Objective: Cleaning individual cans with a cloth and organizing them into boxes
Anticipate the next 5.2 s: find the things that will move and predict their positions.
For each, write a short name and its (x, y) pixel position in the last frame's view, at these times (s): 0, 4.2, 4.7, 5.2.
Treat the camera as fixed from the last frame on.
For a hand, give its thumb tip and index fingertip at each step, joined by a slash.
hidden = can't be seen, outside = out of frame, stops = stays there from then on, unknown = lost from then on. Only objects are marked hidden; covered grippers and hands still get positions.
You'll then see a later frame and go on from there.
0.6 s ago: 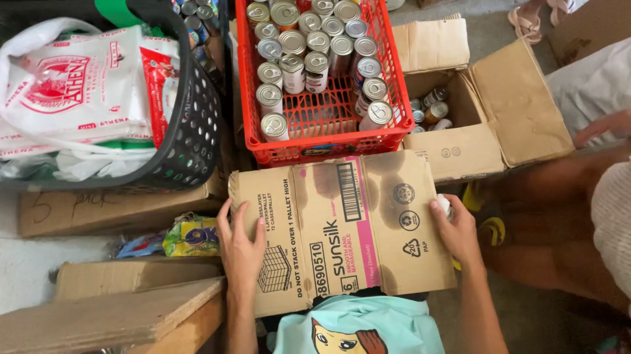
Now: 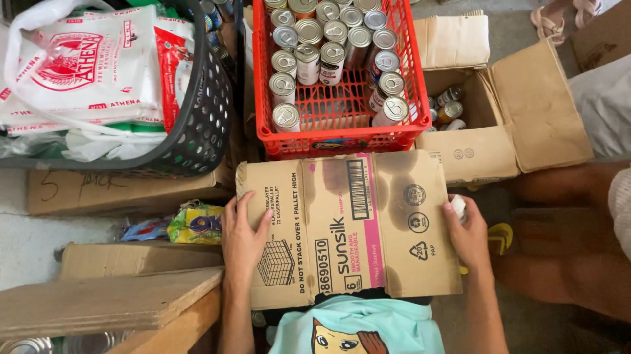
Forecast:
white cloth: (457, 206) (411, 149) (447, 130) (521, 180)
yellow-labelled can: hidden hidden (437, 125) (490, 161)
right hand: (443, 205)/(447, 197) (407, 156)/(410, 146) (435, 134)/(449, 118) (497, 175)/(530, 154)

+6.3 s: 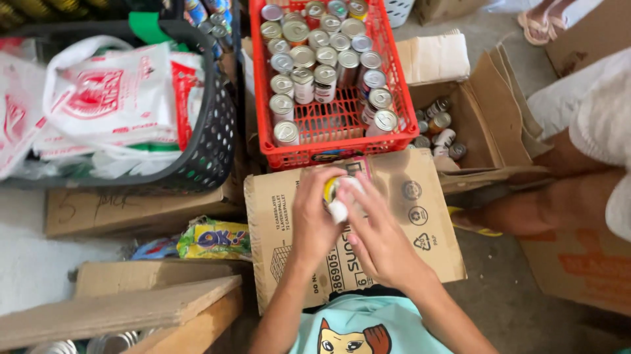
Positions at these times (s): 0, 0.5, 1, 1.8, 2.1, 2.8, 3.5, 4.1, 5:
white cloth: (342, 202) (363, 187) (331, 217) (337, 204) (347, 197) (349, 194) (327, 229) (346, 184) (339, 186)
yellow-labelled can: (336, 193) (350, 197) (334, 190) (341, 199) (349, 204) (343, 206) (331, 184) (350, 199) (341, 197)
left hand: (358, 197)/(344, 172) (342, 196)/(350, 172) (341, 192)/(340, 168) (347, 204)/(348, 177) (350, 208)/(355, 181) (352, 207)/(350, 186) (309, 173)/(319, 154) (340, 183)/(345, 173) (335, 184)/(341, 167)
right hand: (352, 232)/(337, 192) (365, 191)/(365, 185) (348, 203)/(338, 209) (352, 201)/(342, 201) (360, 192)/(354, 192) (359, 199)/(352, 196) (350, 224)/(335, 230) (362, 179)/(352, 181) (354, 194)/(349, 195)

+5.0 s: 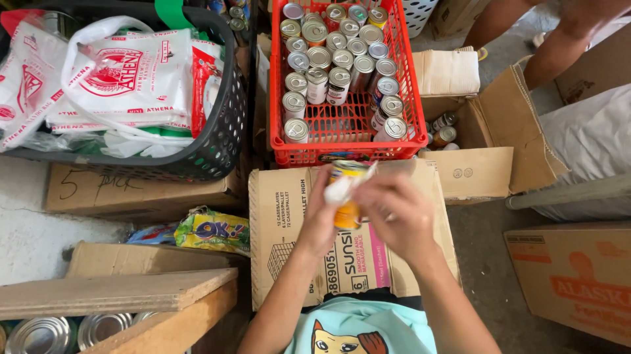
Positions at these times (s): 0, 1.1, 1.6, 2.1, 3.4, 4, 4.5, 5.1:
white cloth: (347, 185) (364, 181) (350, 214) (349, 208) (347, 224) (362, 159) (357, 186) (365, 172)
yellow-labelled can: (347, 197) (349, 195) (349, 190) (350, 191) (345, 192) (351, 193) (333, 167) (344, 160)
left hand: (343, 183)/(349, 167) (332, 175)/(355, 174) (325, 179)/(348, 168) (328, 175)/(352, 171) (334, 177)/(354, 168) (343, 166)/(364, 167) (320, 150)/(340, 149) (328, 146)/(354, 145)
right hand: (361, 194)/(357, 195) (374, 184)/(364, 175) (354, 208)/(347, 212) (357, 208)/(355, 210) (352, 224)/(343, 210) (363, 164)/(365, 154) (359, 191)/(361, 180) (367, 176)/(363, 178)

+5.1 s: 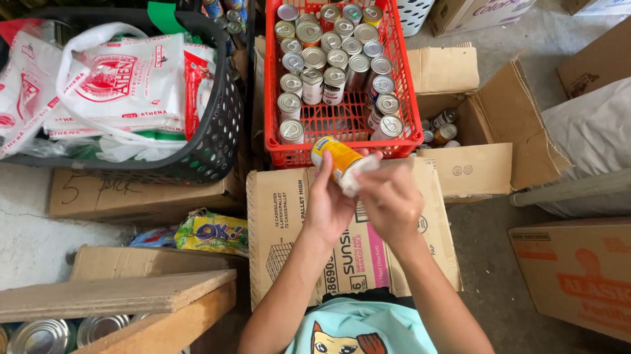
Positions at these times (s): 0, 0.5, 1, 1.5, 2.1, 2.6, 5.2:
white cloth: (359, 173) (355, 184) (374, 182) (380, 196) (378, 204) (379, 202) hidden
yellow-labelled can: (338, 161) (332, 170) (340, 153) (354, 92) (360, 87) (359, 82) (352, 75)
left hand: (321, 148)/(349, 146) (318, 157)/(342, 157) (342, 148)/(338, 132) (352, 106)/(352, 75) (344, 93)/(359, 75) (349, 88)/(358, 71) unknown
right hand: (360, 177)/(356, 179) (363, 188)/(361, 189) (373, 188)/(379, 181) (376, 199)/(374, 197) (377, 208)/(376, 204) (377, 205)/(376, 202) (404, 181)/(413, 160)

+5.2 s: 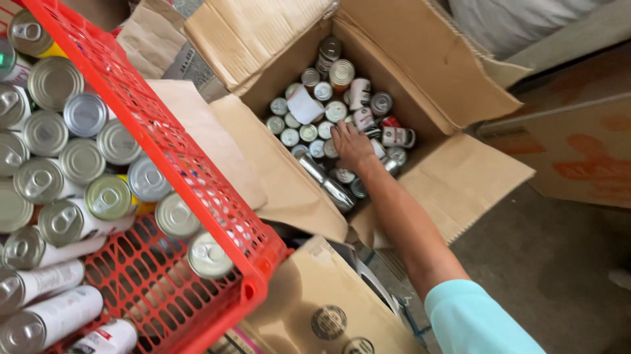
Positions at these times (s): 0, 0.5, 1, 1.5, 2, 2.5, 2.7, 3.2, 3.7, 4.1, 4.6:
white cloth: hidden hidden (389, 216) outside outside outside outside outside outside outside outside
white-labelled can: hidden hidden (326, 213) outside outside outside outside outside outside outside outside
right hand: (341, 164)/(335, 130) (332, 149)/(324, 127) (359, 242)/(341, 179) outside outside outside outside outside outside outside outside

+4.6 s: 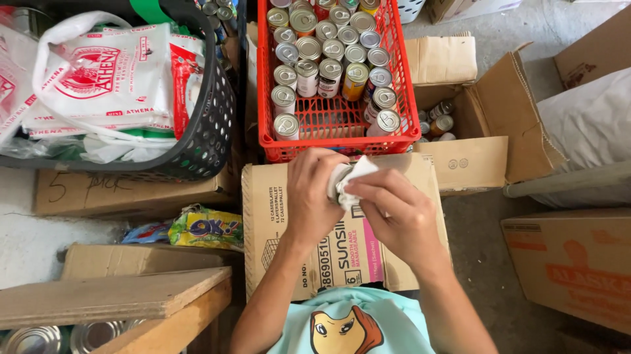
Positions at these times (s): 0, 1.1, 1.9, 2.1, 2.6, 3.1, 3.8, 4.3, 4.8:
white cloth: (355, 181) (360, 177) (335, 182) (355, 175) (355, 170) (331, 204) (338, 196) (331, 211) (360, 182)
white-labelled can: (341, 184) (338, 175) (340, 162) (336, 174) (346, 180) (335, 169) (340, 167) (339, 172) (347, 183)
left hand: (352, 183)/(349, 162) (351, 187)/(341, 150) (317, 152)/(334, 128) (316, 151)/(339, 131) (323, 156)/(349, 154) (318, 154)/(335, 145) (323, 160)/(342, 148) (311, 151)/(352, 152) (340, 163)/(354, 158)
right hand: (364, 190)/(351, 190) (371, 194)/(359, 195) (354, 190)/(333, 193) (360, 178)/(342, 180) (364, 173)/(354, 174) (355, 197)/(342, 200) (357, 192)/(351, 188) (356, 198)/(345, 198) (377, 177)/(373, 175)

